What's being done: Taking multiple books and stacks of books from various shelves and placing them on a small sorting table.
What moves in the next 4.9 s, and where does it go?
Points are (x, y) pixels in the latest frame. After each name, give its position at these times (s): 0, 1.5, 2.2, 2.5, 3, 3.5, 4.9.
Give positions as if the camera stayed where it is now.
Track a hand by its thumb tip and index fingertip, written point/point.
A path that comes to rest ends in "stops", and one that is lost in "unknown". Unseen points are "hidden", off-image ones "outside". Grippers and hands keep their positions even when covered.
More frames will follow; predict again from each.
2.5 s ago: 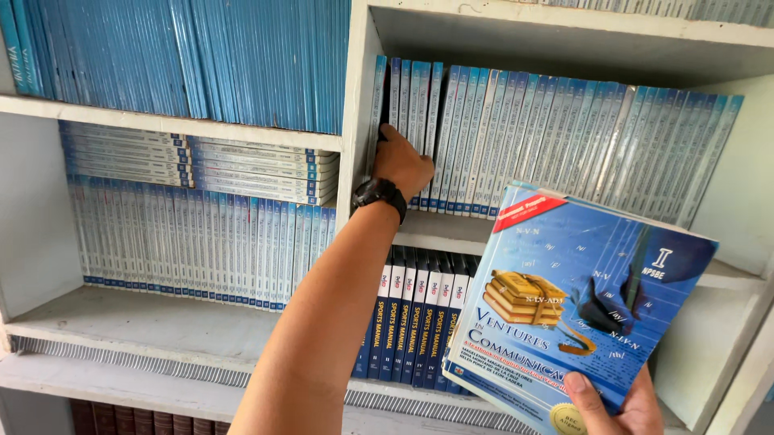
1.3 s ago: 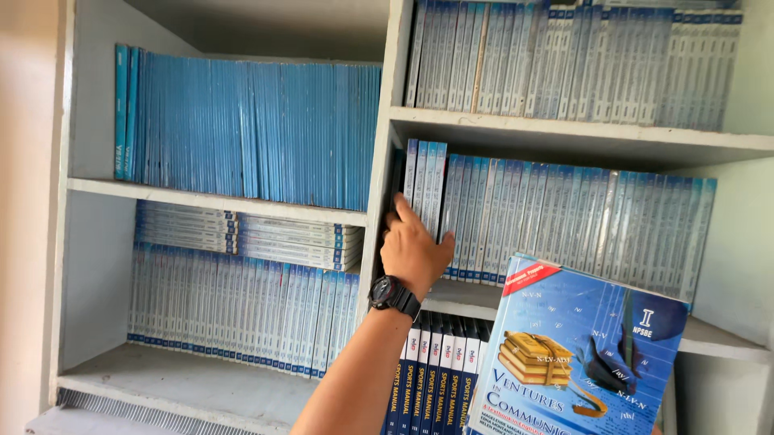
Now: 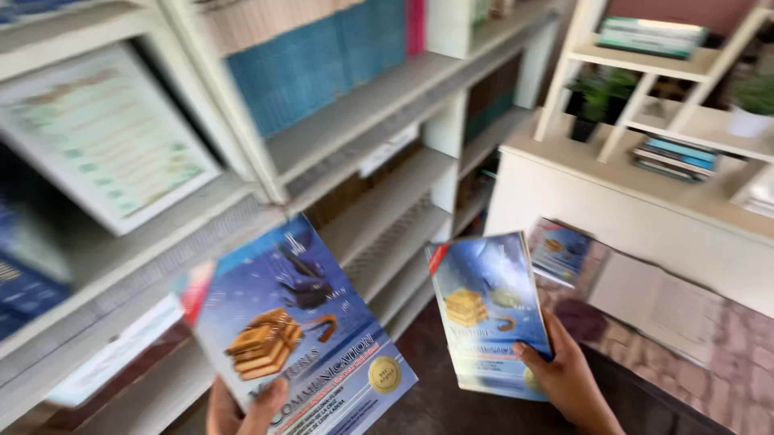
small bunch of blue textbooks: (490, 314) (575, 203) (585, 169) (585, 169) hidden hidden hidden
bunch of blue Ventures textbooks: (296, 332) (512, 252) (567, 228) (579, 216) (572, 224) (550, 226) hidden
left hand: (281, 391)/(261, 360) (486, 281)/(479, 276) (550, 266)/(539, 258) (562, 256)/(555, 243) (549, 254)/(532, 246) (461, 342)/(465, 335) outside
right hand: (517, 353)/(522, 316) (567, 254)/(572, 253) (594, 246)/(562, 267) (583, 229)/(580, 244) (574, 242)/(589, 251) (499, 296)/(501, 302) outside

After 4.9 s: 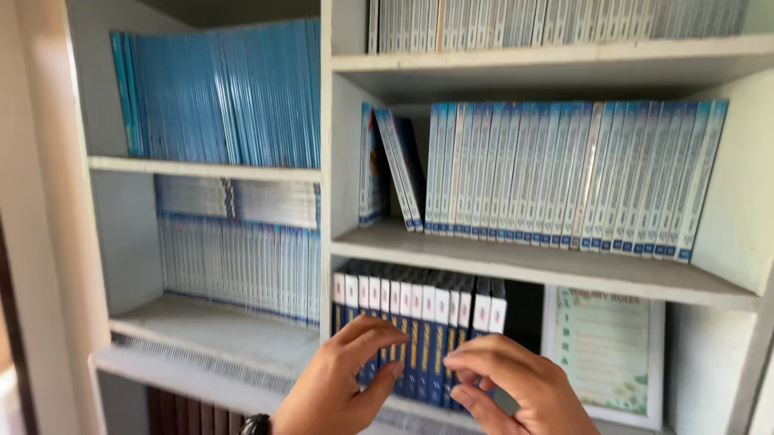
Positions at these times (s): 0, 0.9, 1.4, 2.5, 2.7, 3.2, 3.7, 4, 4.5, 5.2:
bunch of blue textbooks with faded cover: (400, 169) (389, 157) (382, 153) (395, 154) (395, 152) (387, 152) (450, 379) outside outside hidden
left hand: (400, 370)/(413, 346) (371, 236)/(389, 225) (364, 238)/(380, 233) (374, 242)/(387, 242) (373, 241)/(386, 242) (372, 230)/(380, 226) outside outside outside outside
right hand: (455, 393)/(444, 366) (390, 195)/(411, 178) (364, 183)/(394, 176) (382, 184)/(397, 124) (380, 171)/(415, 115) (378, 173)/(415, 101) outside/(374, 434) outside unknown

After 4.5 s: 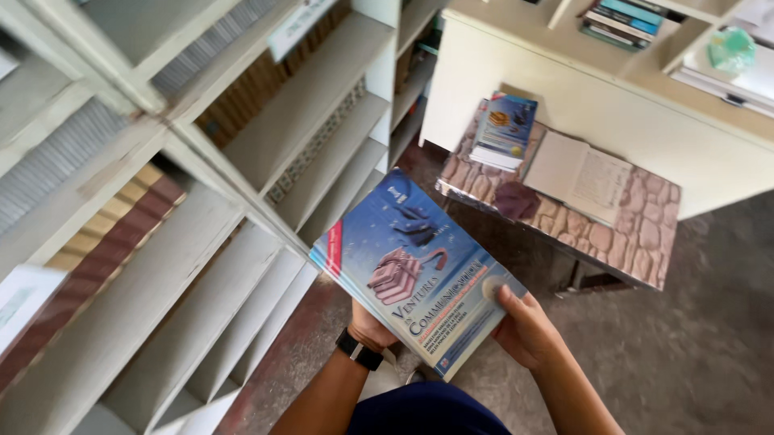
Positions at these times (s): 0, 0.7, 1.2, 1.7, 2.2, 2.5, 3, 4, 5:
bunch of blue textbooks with faded cover: (417, 273) (505, 243) (515, 120) (505, 124) (505, 124) (505, 124) hidden hidden hidden
left hand: (376, 274)/(405, 262) (423, 233)/(430, 242) (441, 199)/(446, 205) (443, 204)/(445, 209) (427, 217)/(429, 214) (315, 254)/(307, 235) outside unknown
right hand: (500, 298)/(483, 269) (523, 270)/(517, 272) (528, 138)/(534, 139) (528, 154)/(538, 166) (441, 179)/(439, 168) (321, 212)/(309, 205) outside unknown

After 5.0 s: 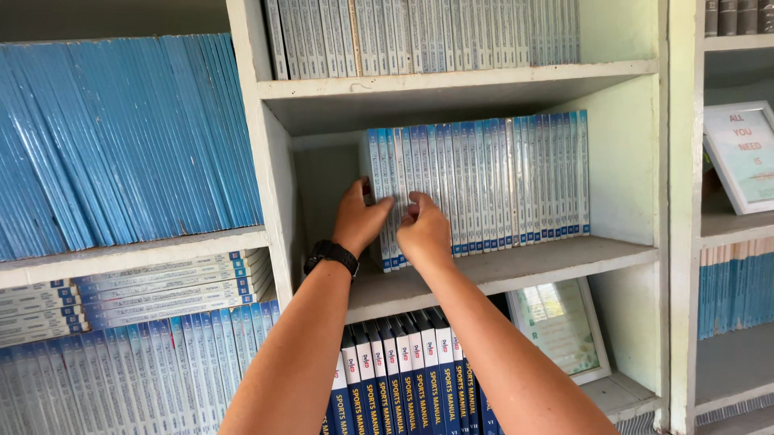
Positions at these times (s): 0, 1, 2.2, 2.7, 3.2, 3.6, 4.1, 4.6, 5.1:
bunch of five blue textbooks: (387, 193) (368, 198) (381, 193) (378, 202) (361, 202) (340, 212) (330, 281) outside outside
left hand: (400, 199)/(370, 179) (385, 194)/(349, 184) (356, 179)/(360, 198) (412, 212)/(355, 198) (418, 221)/(315, 194) (372, 222)/(308, 201) (343, 384)/(325, 293) unknown
right hand: (403, 216)/(406, 196) (376, 233)/(394, 205) (360, 236)/(417, 187) (428, 212)/(422, 211) (401, 211)/(401, 223) (386, 216)/(386, 212) (385, 301)/(438, 198) outside unknown

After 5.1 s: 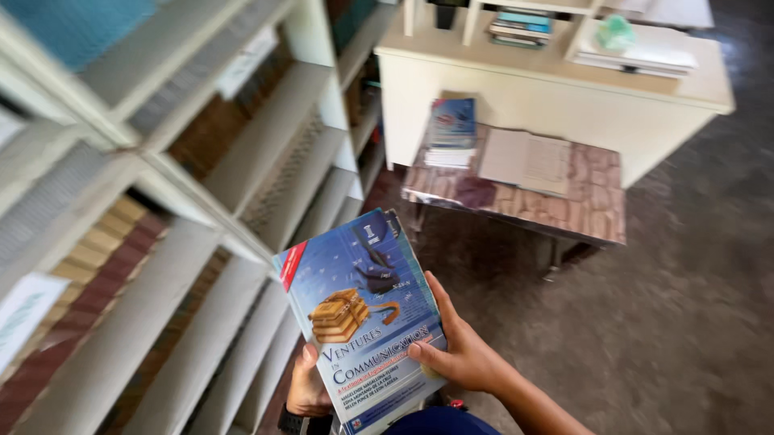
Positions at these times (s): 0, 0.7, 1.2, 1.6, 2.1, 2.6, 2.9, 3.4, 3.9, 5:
bunch of five blue textbooks: (366, 320) (498, 256) (585, 247) (620, 196) (618, 209) (616, 195) (616, 195) hidden hidden hidden
left hand: (313, 355)/(356, 322) (461, 239)/(484, 254) (519, 236)/(511, 251) (523, 226)/(521, 238) (553, 225)/(549, 239) (528, 267)/(523, 272) (467, 345)/(457, 342) outside/(283, 425) outside unknown
right hand: (414, 356)/(431, 283) (515, 275)/(505, 276) (583, 251)/(589, 264) (626, 200)/(624, 204) (628, 218)/(629, 218) (585, 205)/(582, 199) (452, 274)/(440, 272) (296, 371)/(277, 380) outside unknown

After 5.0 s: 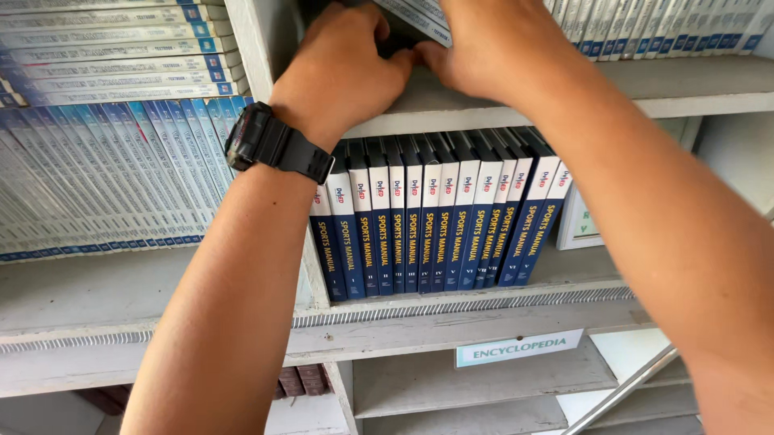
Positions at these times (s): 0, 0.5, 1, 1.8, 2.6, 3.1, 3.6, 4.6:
bunch of blue textbooks with white back cover: hidden outside (491, 3) outside outside outside outside outside
left hand: (412, 59)/(384, 53) (409, 59)/(409, 41) (455, 65)/(412, 25) (539, 38)/(509, 20) (542, 38)/(505, 0) outside outside outside

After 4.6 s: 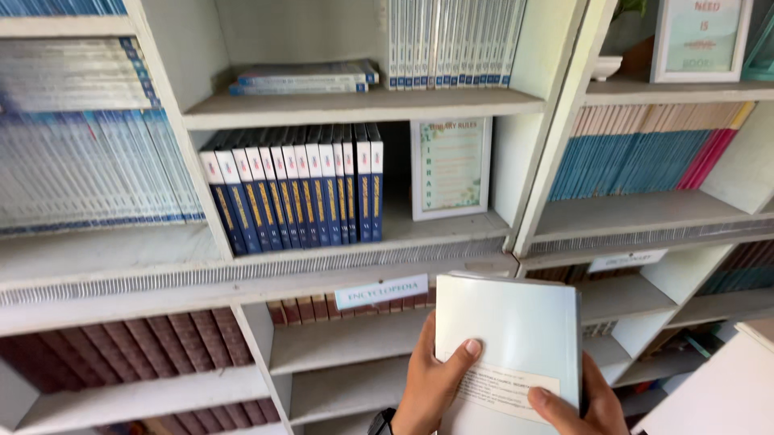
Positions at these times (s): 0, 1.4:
bunch of blue textbooks with white back cover: (508, 356) outside
left hand: (478, 348)/(464, 316) (560, 411)/(596, 416)
right hand: (532, 393)/(536, 354) outside

